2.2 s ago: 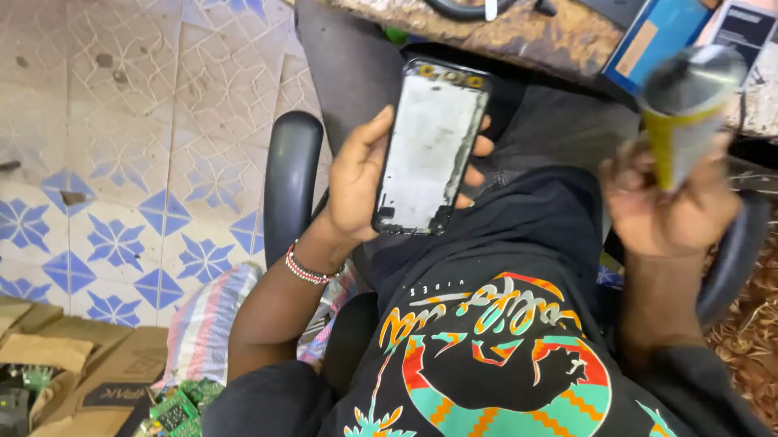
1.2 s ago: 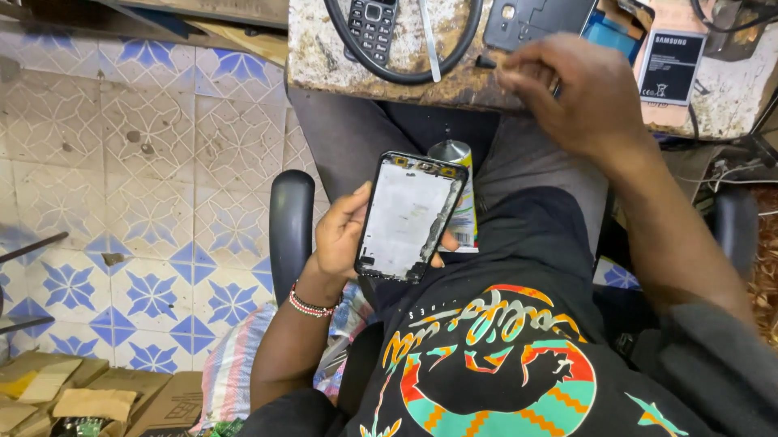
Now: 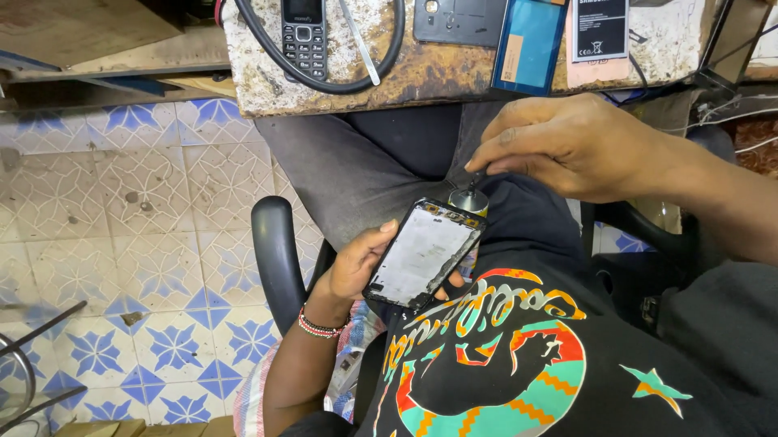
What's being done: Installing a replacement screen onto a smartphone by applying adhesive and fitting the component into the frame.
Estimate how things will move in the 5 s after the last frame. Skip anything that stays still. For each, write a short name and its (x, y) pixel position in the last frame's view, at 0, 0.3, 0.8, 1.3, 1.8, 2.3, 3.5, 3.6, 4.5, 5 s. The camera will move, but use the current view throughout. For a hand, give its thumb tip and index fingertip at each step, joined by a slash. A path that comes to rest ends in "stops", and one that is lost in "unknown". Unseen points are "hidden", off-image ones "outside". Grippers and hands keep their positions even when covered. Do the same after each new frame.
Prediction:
smartphone frame with silver plate: (424, 256) (424, 258) (432, 260) (436, 261) (438, 265) (447, 266) (409, 212) (416, 202) (380, 205) (381, 209)
yellow and silver glue tube: (469, 206) (469, 206) (469, 206) (469, 206) (469, 206) (484, 228) (369, 19) stops
small black nozzle cap: (475, 178) (475, 181) (482, 187) (484, 195) (486, 199) hidden (385, 81) stops
left hand: (393, 222)/(455, 240) (395, 225)/(456, 243) (404, 227)/(463, 246) (405, 233)/(435, 243) (406, 251)/(432, 238) (421, 257)/(441, 235) (324, 184)/(389, 184) (298, 176)/(373, 172) (305, 183)/(369, 135) (333, 183)/(404, 151)
right hand: (492, 173)/(472, 166) (494, 173)/(471, 168) (501, 179)/(471, 184) (492, 202)/(477, 203) (495, 207)/(490, 198) (488, 225)/(514, 218) (461, 115)/(416, 156) (485, 106)/(431, 148) (458, 173)/(415, 207) (558, 86)/(529, 107)

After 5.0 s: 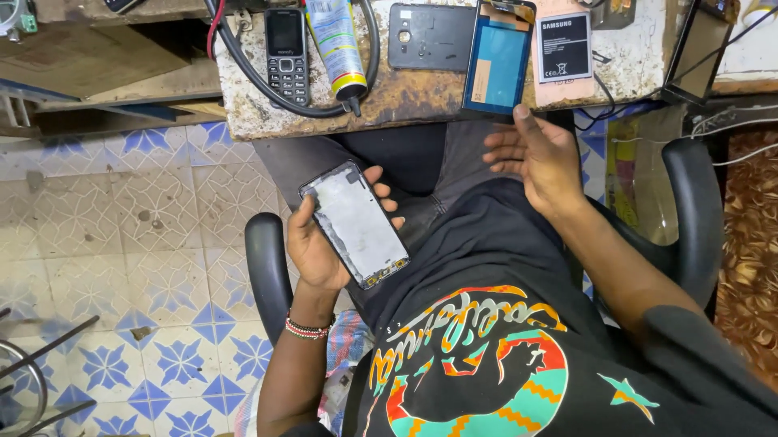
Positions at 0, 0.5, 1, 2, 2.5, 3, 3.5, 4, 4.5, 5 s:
smartphone frame with silver plate: (355, 225) (396, 196) (444, 172) (428, 216) (442, 221) (451, 219) (452, 219) (450, 218) (453, 213) (441, 217)
replacement screen with orange flex cable: (498, 61) (507, 56) (499, 146) (476, 217) (491, 224) (499, 224) (498, 225) (498, 226) (495, 225) (487, 222)
blue protective film: (500, 68) (509, 65) (503, 160) (480, 231) (492, 237) (502, 235) (500, 237) (500, 239) (498, 236) (497, 245)
left hand: (307, 201)/(377, 170) (347, 162)/(416, 141) (434, 169)/(454, 140) (434, 228)/(480, 166) (459, 240)/(494, 180) (484, 248)/(498, 177) (489, 252)/(499, 197) (484, 249)/(502, 175) (484, 239)/(492, 189) (481, 228)/(488, 166)
right hand: (520, 108)/(498, 127) (528, 108)/(515, 120) (535, 203)/(525, 215) (520, 205)/(510, 176) (510, 197)/(511, 183) (507, 194)/(513, 182) (506, 201)/(515, 187) (505, 200)/(509, 191) (512, 200)/(507, 188) (515, 205)/(515, 202)

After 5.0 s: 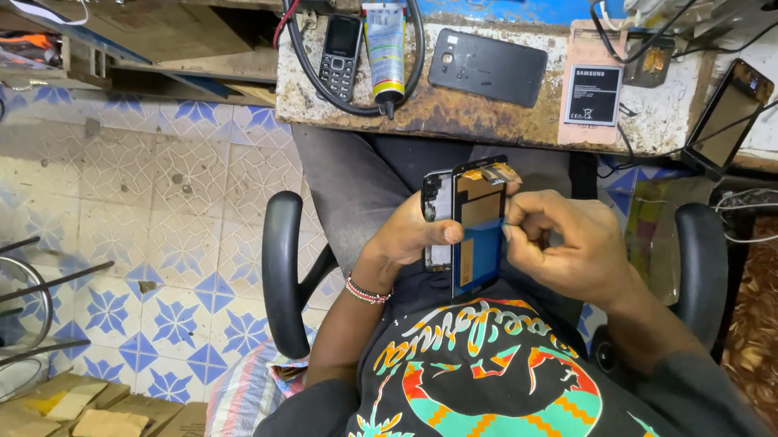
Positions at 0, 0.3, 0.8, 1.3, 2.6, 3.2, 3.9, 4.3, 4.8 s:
smartphone frame with silver plate: (439, 216) (418, 208) (405, 201) (405, 216) (427, 253) (434, 242) (435, 225) (445, 225) (442, 221)
replacement screen with orange flex cable: (478, 227) (460, 217) (446, 219) (446, 246) (462, 279) (470, 267) (473, 250) (486, 233) (484, 235)
blue protective film: (484, 251) (502, 261) (626, 105) stops
left hand: (471, 232)/(490, 179) (431, 216)/(486, 171) (410, 214)/(479, 168) (400, 258)/(491, 204) (414, 307)/(499, 245) (432, 292)/(496, 223) (428, 254)/(494, 216) (444, 214)/(495, 207) (438, 210)/(531, 194)
right hand: (507, 219)/(507, 216) (537, 255)/(546, 249) (682, 138)/(684, 142) (602, 146)/(602, 140) (484, 265)/(486, 236) (486, 232)/(493, 216) (495, 231)/(514, 182) (530, 155)/(525, 149) (529, 147)/(525, 146)

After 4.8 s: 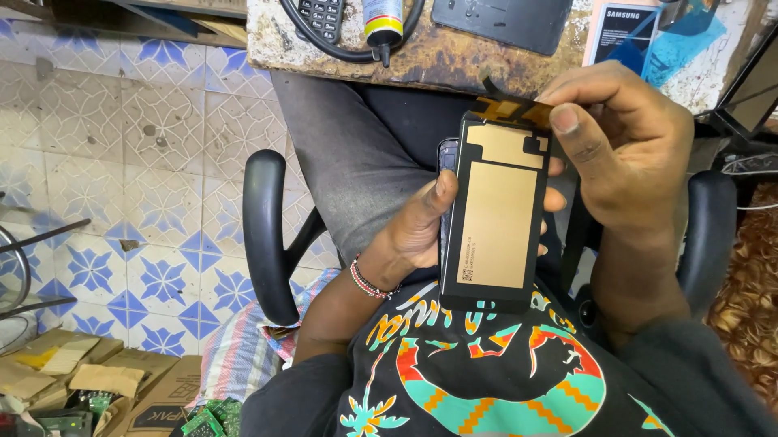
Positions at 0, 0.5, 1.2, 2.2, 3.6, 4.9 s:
smartphone frame with silver plate: (447, 194) (454, 214) (453, 221) (451, 228) (431, 175) (391, 108)
replacement screen with orange flex cable: (496, 212) (503, 243) (498, 254) (495, 260) (483, 180) (430, 99)
left hand: (445, 183)/(551, 164) (457, 242)/(520, 208) (447, 260)/(526, 209) (451, 275)/(520, 221) (482, 200)/(493, 129) (422, 127)/(450, 83)
right hand: (561, 108)/(553, 106) (581, 137)/(544, 142) (522, 200)/(531, 179) (497, 220)/(526, 201) (535, 173)/(508, 169) outside

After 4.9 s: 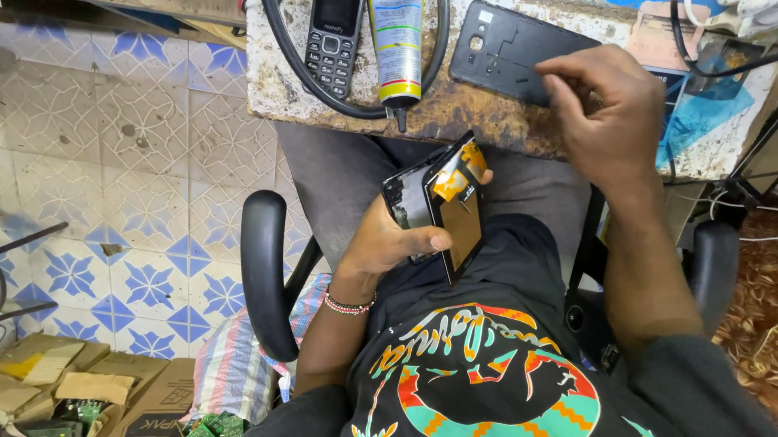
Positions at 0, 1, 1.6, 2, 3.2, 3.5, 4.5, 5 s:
smartphone frame with silver plate: (413, 204) (418, 199) (409, 205) (415, 206) (386, 235) (397, 241) (408, 250) (410, 254)
replacement screen with orange flex cable: (459, 209) (582, 109) (584, 72) (572, 64) (447, 111) stops
left hand: (451, 240)/(474, 170) (447, 220)/(446, 139) (390, 184)/(444, 149) (359, 160)/(456, 153) (333, 185)/(435, 195) (351, 195)/(431, 216) (401, 247)/(373, 203) (393, 245)/(369, 202)
right hand: (549, 71)/(543, 65) (541, 176)/(593, 104) (549, 119)/(626, 72) (554, 87)/(571, 64) (584, 75)/(591, 92) (447, 180)/(456, 178) (400, 196)/(414, 194) (398, 201)/(408, 194)

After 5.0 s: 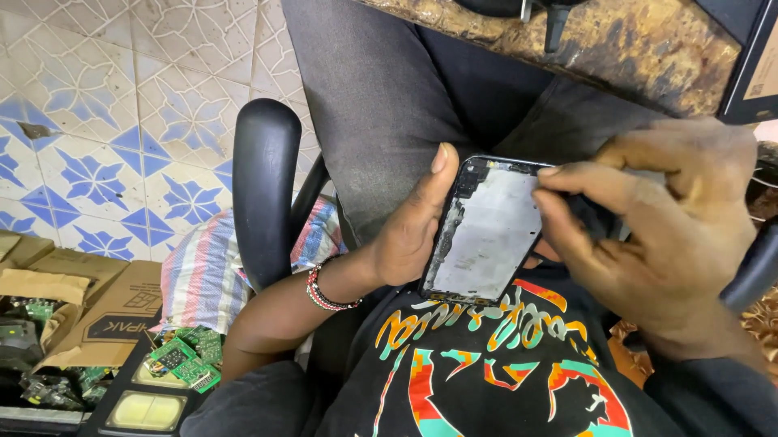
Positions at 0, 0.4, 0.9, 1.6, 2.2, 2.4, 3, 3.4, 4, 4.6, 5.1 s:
left hand: (460, 212)/(445, 153) (452, 176)/(450, 210) (463, 168)/(447, 209) (500, 202)/(523, 222) (507, 218)/(487, 229) (511, 221)/(521, 230) (515, 226)/(522, 232) (504, 227)/(533, 228) (495, 216)/(534, 232) (490, 214)/(560, 195) (482, 231)/(499, 210)
right hand: (528, 177)/(545, 169) (548, 152)/(534, 169) (540, 151)/(548, 171) (546, 179)/(548, 145) (519, 172)/(530, 154) (520, 171)/(531, 156) (515, 177)/(532, 163) (544, 185)/(532, 160) (563, 180)/(535, 156) (603, 142)/(629, 129) (526, 181)/(553, 181)

